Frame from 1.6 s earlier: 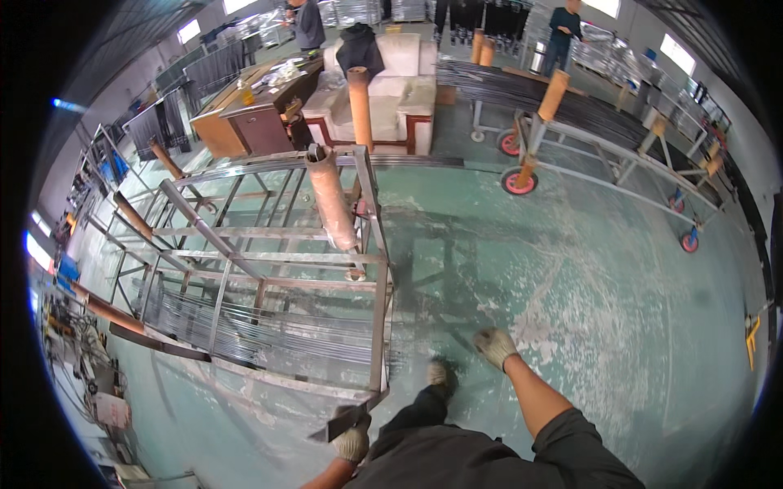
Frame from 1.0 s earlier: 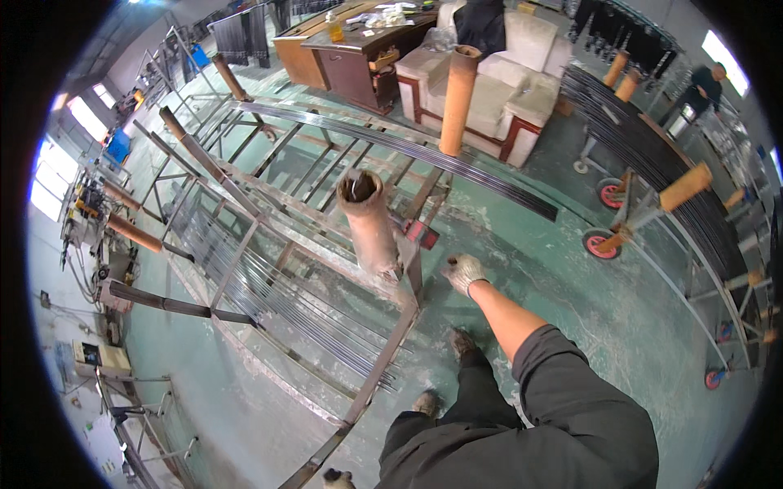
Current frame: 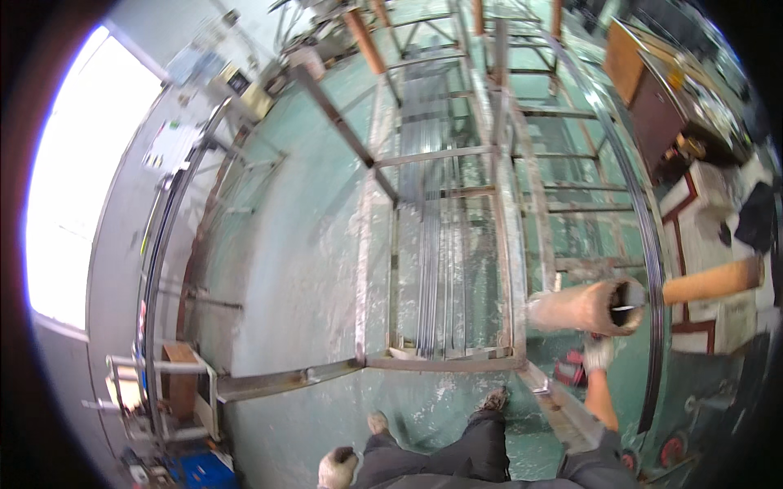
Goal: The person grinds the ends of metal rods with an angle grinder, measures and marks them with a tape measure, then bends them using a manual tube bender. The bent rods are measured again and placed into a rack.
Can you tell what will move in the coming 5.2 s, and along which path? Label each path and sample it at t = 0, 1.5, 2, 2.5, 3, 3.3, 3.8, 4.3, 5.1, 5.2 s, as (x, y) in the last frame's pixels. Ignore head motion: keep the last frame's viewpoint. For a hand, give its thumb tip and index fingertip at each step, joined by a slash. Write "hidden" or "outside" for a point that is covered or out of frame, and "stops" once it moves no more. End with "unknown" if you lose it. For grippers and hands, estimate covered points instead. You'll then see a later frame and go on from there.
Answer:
red and black cordless angle grinder: (575, 364) (303, 214) (254, 86) (270, 40) (287, 25) (297, 17) (298, 17) (314, 11) (321, 10) (321, 10)
left hand: (359, 455)/(349, 443) (225, 195)/(233, 198) (251, 92)/(264, 90) (269, 38)/(277, 39) (289, 25)/(289, 25) (299, 18)/(298, 18) (301, 17)/(299, 20) (317, 11)/(316, 15) (326, 9)/(325, 12) (327, 8)/(325, 12)
right hand: (589, 334)/(601, 324) (299, 234)/(312, 237) (250, 97)/(262, 94) (273, 45)/(281, 44) (323, 16)/(327, 18) (332, 5)/(334, 8) (320, 2)/(320, 6) stops

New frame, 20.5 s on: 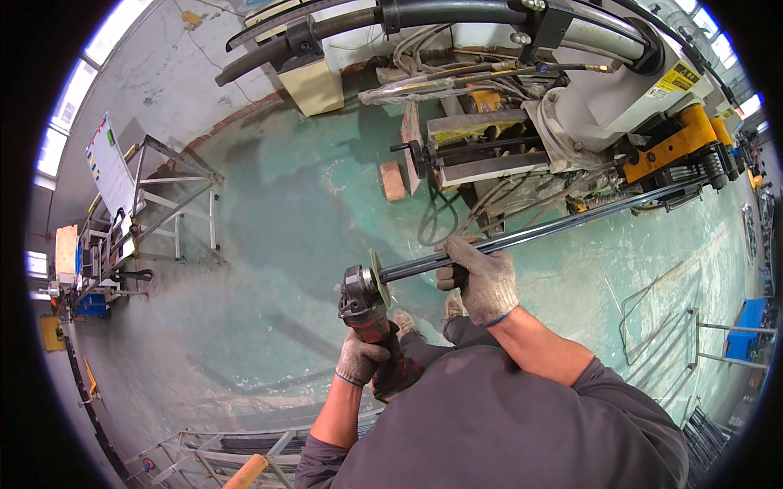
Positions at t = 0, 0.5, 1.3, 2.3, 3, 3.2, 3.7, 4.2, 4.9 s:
red and black cordless angle grinder: (373, 330) (372, 330) (367, 339) (339, 360) (365, 340) (366, 337) (370, 330) (369, 329) (338, 347)
left hand: (382, 357)/(391, 329) (381, 355)/(390, 327) (385, 358)/(386, 329) (375, 367)/(370, 342) (394, 356)/(395, 326) (390, 357)/(395, 326) (388, 355)/(394, 321) (389, 351)/(395, 321) (367, 352)/(364, 324)
right hand: (454, 241)/(451, 245) (455, 241)/(450, 244) (457, 240)/(454, 244) (478, 238)/(464, 243) (464, 240)/(459, 251) (463, 237)/(454, 250) (457, 240)/(456, 252) (457, 241)/(453, 252) (472, 248)/(456, 260)

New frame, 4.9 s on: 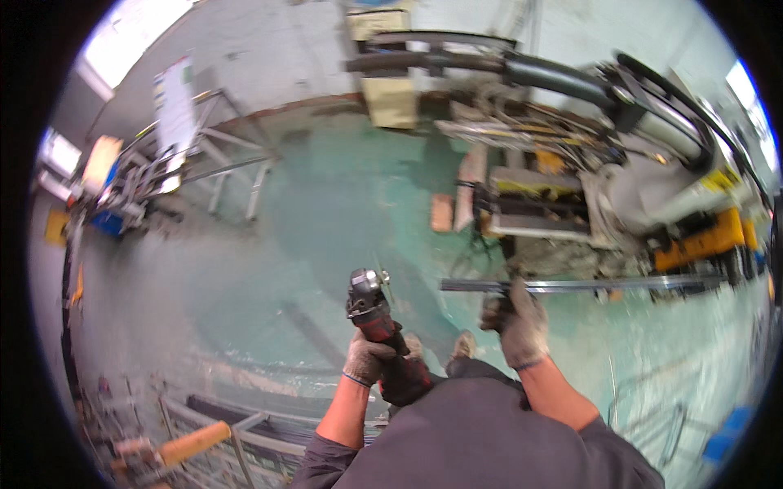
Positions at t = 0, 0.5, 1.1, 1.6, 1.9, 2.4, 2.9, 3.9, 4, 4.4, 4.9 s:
red and black cordless angle grinder: (382, 334) (288, 358) (172, 296) (128, 293) (114, 302) (119, 215) (151, 176) (120, 183) (120, 183) hidden hidden
left hand: (390, 353)/(394, 327) (302, 354)/(292, 330) (193, 292)/(191, 277) (144, 283)/(144, 283) (126, 301)/(127, 301) (123, 299)/(126, 297) (127, 281)/(130, 281) (104, 233)/(107, 233) (102, 227)/(104, 228) (82, 208)/(81, 210) (80, 187)/(79, 190)
right hand: (519, 282)/(501, 290) (433, 335)/(434, 334) (226, 329)/(223, 293) (166, 315)/(162, 291) (141, 321)/(145, 308) (130, 230)/(139, 222) (156, 190)/(165, 184) (110, 223)/(109, 220) (109, 224)/(110, 221) (109, 213)/(110, 210) (116, 207)/(118, 205)

